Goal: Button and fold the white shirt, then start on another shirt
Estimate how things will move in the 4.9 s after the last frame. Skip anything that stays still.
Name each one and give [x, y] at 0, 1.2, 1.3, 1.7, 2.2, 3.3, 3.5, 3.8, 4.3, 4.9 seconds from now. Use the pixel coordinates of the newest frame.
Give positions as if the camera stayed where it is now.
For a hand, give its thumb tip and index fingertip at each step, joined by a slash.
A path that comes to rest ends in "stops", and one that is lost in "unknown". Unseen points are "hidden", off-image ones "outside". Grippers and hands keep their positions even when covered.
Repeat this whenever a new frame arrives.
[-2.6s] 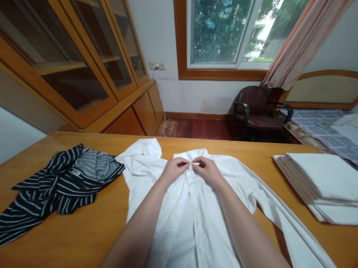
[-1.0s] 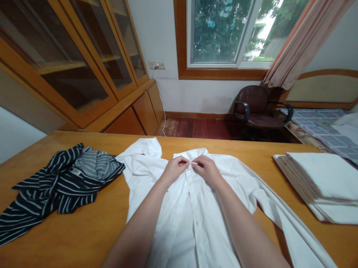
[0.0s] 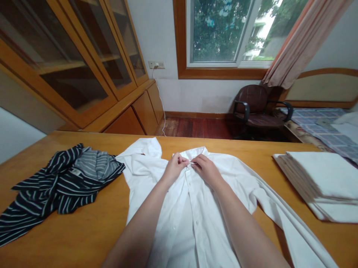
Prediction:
right hand: [192, 165]/[190, 164] [194, 163]/[192, 164] [194, 163]/[192, 164] [195, 162]/[193, 163] [195, 161]/[195, 162] [192, 163]/[192, 164] [194, 161]/[192, 162] [196, 160]/[194, 158] [199, 158]/[195, 154] [194, 161]/[192, 159]

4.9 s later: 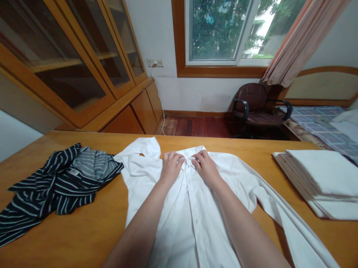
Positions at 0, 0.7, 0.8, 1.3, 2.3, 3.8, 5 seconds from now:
white button-up shirt: [191, 203] [191, 203] [191, 203] [190, 203] [190, 203] [190, 204] [189, 212]
left hand: [184, 159]/[184, 159] [182, 158]/[183, 159] [182, 158]/[183, 159] [182, 158]/[182, 158] [182, 158]/[183, 159] [183, 158]/[183, 159] [179, 156]/[179, 152]
right hand: [194, 160]/[192, 158] [195, 158]/[194, 160] [196, 157]/[195, 158] [190, 165]/[189, 165] [191, 163]/[188, 161] [193, 161]/[193, 163] [196, 178]/[192, 169]

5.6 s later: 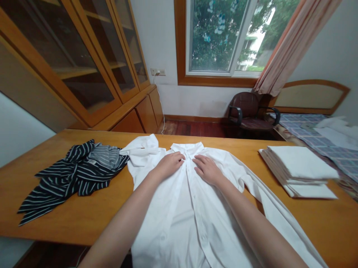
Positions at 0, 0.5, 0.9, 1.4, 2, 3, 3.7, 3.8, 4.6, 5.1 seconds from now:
white button-up shirt: [189, 199] [188, 197] [187, 194] [186, 192] stops
left hand: [181, 160]/[185, 161] [179, 164]/[181, 164] [179, 166]/[181, 164] [180, 168]/[182, 167] [183, 169]/[185, 169] [184, 166]/[184, 169] [186, 168]/[186, 169] [186, 168]/[186, 169] [186, 166]/[185, 169] [185, 167]/[187, 166]
right hand: [196, 168]/[193, 161] [196, 162]/[195, 162] [188, 174]/[190, 172] [191, 173]/[192, 172] [191, 169]/[191, 172] [193, 165]/[191, 168] [191, 167]/[189, 169] stops

